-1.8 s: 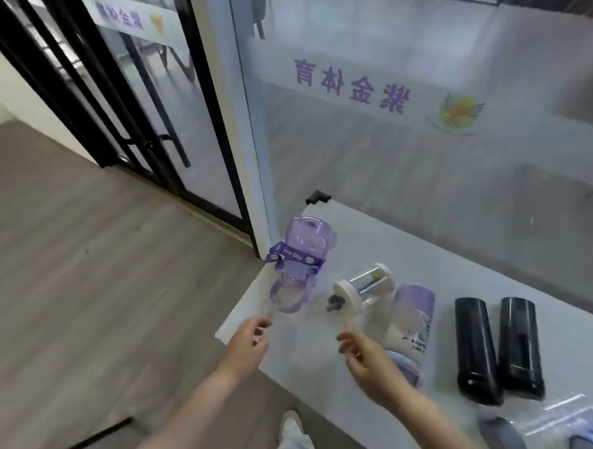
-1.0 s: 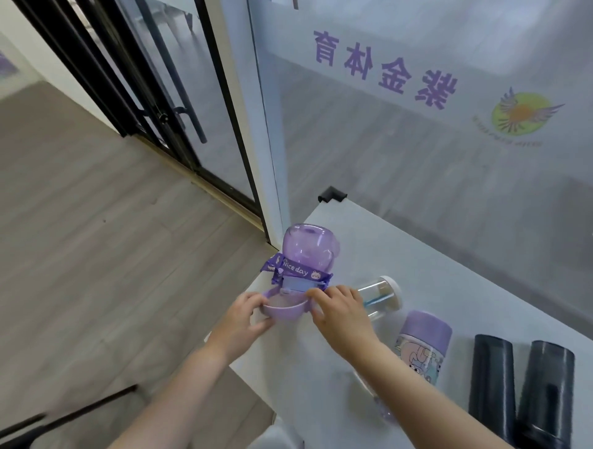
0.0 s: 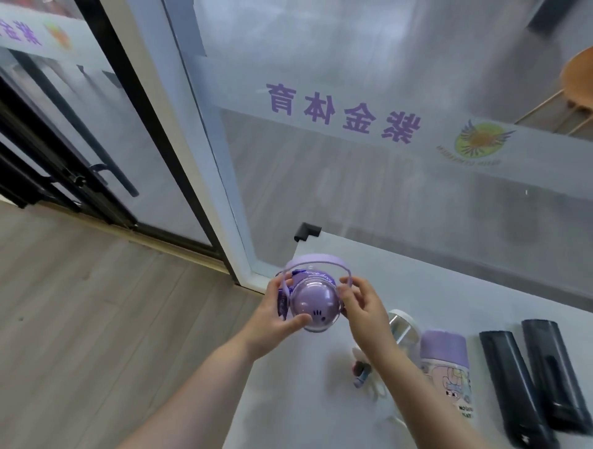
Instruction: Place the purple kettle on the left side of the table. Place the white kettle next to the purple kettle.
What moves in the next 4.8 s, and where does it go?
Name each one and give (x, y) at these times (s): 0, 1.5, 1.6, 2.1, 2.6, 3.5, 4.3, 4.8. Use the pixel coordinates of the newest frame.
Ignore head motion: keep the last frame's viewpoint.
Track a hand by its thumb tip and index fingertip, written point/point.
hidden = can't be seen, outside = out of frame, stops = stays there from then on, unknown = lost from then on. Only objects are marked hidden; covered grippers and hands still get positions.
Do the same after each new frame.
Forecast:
purple kettle with handle and strap: (313, 296) (339, 229) stops
small white kettle with straw: (398, 335) (398, 335) (398, 335) (398, 335) (398, 335) (385, 365) (395, 278) (395, 248)
left hand: (314, 317)/(296, 274) (336, 215)/(327, 206) (336, 215)/(327, 207) (325, 237)/(313, 219) (353, 341)/(346, 320) (362, 349)/(361, 359) (336, 354)/(331, 327) (334, 355)/(331, 328)
right hand: (338, 286)/(336, 281) (346, 223)/(362, 216) (345, 222)/(365, 215) (365, 254)/(389, 238) (393, 370)/(393, 336) (391, 382)/(386, 339) (384, 295)/(401, 268) (385, 266)/(400, 237)

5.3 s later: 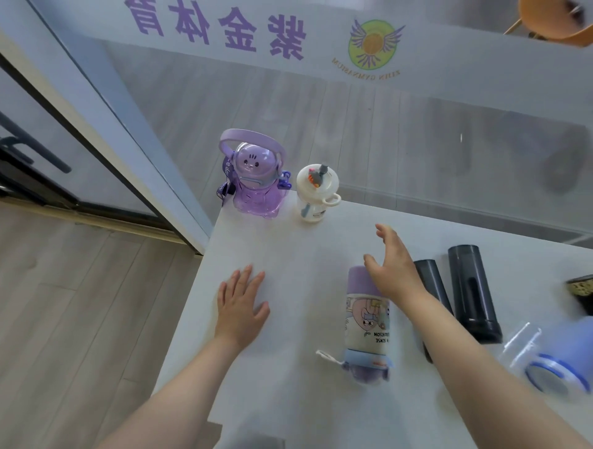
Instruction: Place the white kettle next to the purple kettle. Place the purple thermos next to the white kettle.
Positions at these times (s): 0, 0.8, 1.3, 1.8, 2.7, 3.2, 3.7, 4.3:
purple cartoon thermos: (368, 324) (374, 327) (382, 340) (388, 342) (397, 300) (387, 289) (375, 241) (373, 192)
left hand: (264, 302)/(261, 272) (361, 366)/(350, 324) (373, 380)/(366, 337) (378, 307)/(367, 330) (388, 288)/(381, 272) (381, 275)/(387, 257) (299, 313)/(288, 276) (294, 330)/(287, 278)
right hand: (367, 255)/(377, 226) (372, 361)/(387, 333) (378, 358)/(393, 329) (398, 328)/(382, 343) (405, 308)/(415, 303) (384, 305)/(401, 251) (368, 248)/(399, 206) (367, 192)/(401, 158)

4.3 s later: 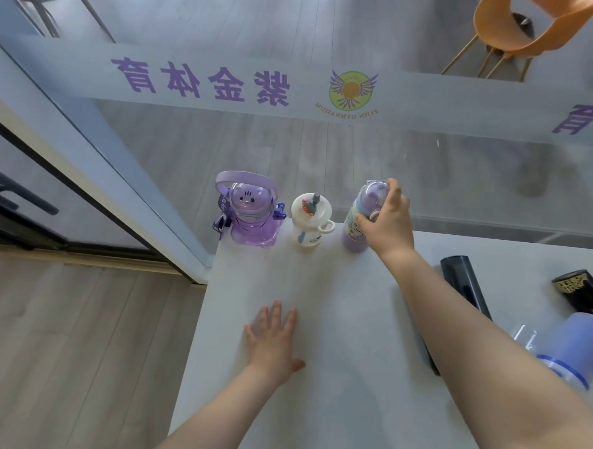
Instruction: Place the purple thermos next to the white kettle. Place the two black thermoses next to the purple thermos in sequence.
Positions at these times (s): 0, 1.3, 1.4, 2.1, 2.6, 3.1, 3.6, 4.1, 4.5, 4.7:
black thermos: (433, 361) (433, 361) (457, 333) (468, 335) (489, 339) (489, 325) (498, 317) (465, 277) (433, 228) (425, 220)
left hand: (303, 357)/(290, 306) (392, 368)/(380, 329) (413, 372)/(400, 333) (459, 375)/(440, 335) (470, 338)/(456, 326) (478, 320)/(468, 317) (475, 303)/(469, 301) (398, 348)/(374, 319) (379, 347)/(363, 317) (377, 350)/(364, 319)
right hand: (359, 216)/(386, 183) (443, 357)/(461, 320) (444, 359)/(459, 322) (465, 351)/(462, 326) (495, 336)/(483, 321) (500, 327)/(484, 314) (488, 337)/(504, 289) (458, 285)/(470, 248) (428, 231)/(442, 202) (421, 221)/(436, 193)

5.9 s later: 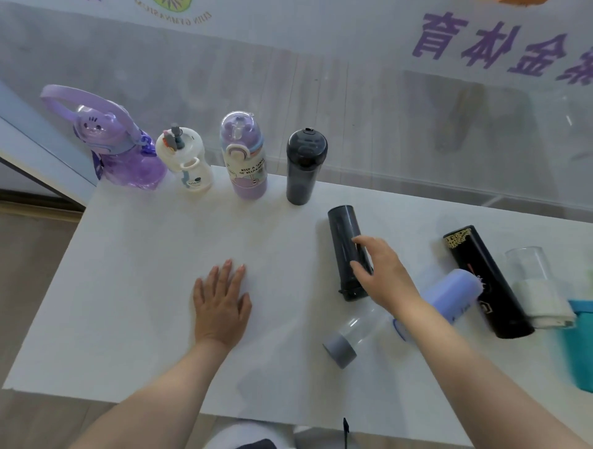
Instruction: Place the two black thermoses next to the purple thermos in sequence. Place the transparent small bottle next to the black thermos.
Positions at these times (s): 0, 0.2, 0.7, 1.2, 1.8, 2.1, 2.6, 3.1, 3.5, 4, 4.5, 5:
black thermos: (349, 252) (351, 248) (349, 247) (367, 237) (348, 212) (356, 198) (362, 171) stops
small transparent bottle with grey cap: (361, 330) (361, 330) (361, 330) (361, 330) (361, 330) (361, 330) (361, 330) (361, 330) (361, 330) (353, 327) (391, 274) (422, 225)
left hand: (244, 296)/(240, 272) (243, 297)/(240, 272) (243, 297)/(240, 271) (243, 298)/(241, 271) (242, 298)/(240, 272) (243, 297)/(240, 271) (243, 298)/(241, 271) (242, 298)/(241, 271) (242, 299)/(241, 270) (243, 297)/(240, 269) (294, 282)/(283, 251) (317, 294)/(299, 249)
right hand: (354, 262)/(355, 239) (337, 286)/(371, 251) (345, 287)/(372, 246) (363, 257)/(390, 225) (333, 226)/(357, 182) (346, 204)/(363, 164) (357, 174)/(371, 134) (358, 179)/(391, 135) (382, 287)/(364, 262) (379, 325)/(356, 296) (380, 292)/(397, 262) (391, 240)/(414, 226)

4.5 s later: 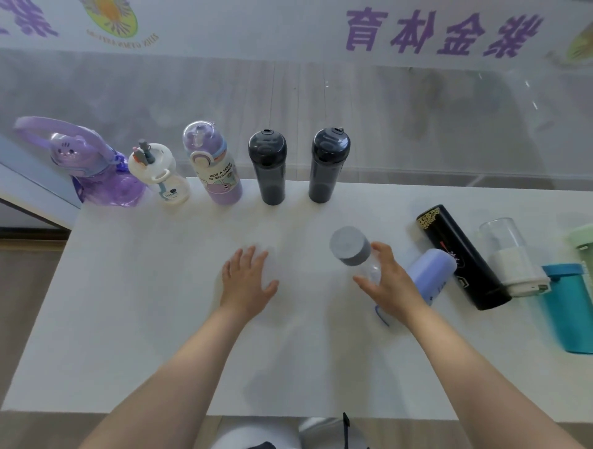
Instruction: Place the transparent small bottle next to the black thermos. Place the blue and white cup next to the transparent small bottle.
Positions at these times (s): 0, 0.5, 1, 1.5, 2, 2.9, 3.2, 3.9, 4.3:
small transparent bottle with grey cap: (359, 256) (386, 206) (373, 165) stops
blue and white cup: (427, 277) (427, 277) (427, 277) (427, 277) (427, 277) (425, 283) (431, 258) (440, 206) (423, 167)
left hand: (275, 279)/(262, 249) (298, 287)/(277, 246) (298, 288)/(278, 244) (295, 287)/(277, 245) (299, 276)/(283, 248) (329, 289)/(311, 267) stops
right hand: (355, 277)/(368, 246) (361, 226)/(383, 211) (352, 188)/(372, 179) (357, 193)/(383, 181) (423, 261)/(409, 241) (426, 306)/(405, 274) (409, 284)/(423, 245) (406, 229)/(425, 205) (396, 190)/(414, 176)

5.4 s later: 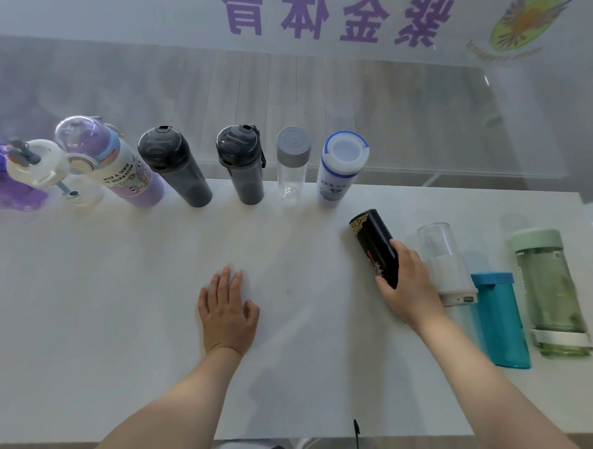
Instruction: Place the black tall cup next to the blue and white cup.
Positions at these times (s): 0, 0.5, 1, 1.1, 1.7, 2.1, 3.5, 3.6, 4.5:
tall black cup with gold pattern: (382, 255) (385, 267) (396, 269) (396, 265) (382, 280) (385, 287) (394, 221) (396, 211) (392, 175)
left hand: (247, 303)/(237, 277) (248, 303)/(237, 276) (248, 303)/(237, 278) (248, 304)/(237, 278) (290, 296)/(276, 263) (365, 286)/(370, 246) (322, 290)/(302, 247) (324, 294)/(304, 248) (323, 304)/(304, 246)
right hand: (379, 277)/(393, 241) (379, 299)/(399, 249) (397, 288)/(405, 246) (399, 285)/(407, 243) (390, 300)/(393, 262) (386, 297)/(395, 269) (386, 239)/(414, 204) (387, 229)/(414, 194) (374, 202)/(395, 173)

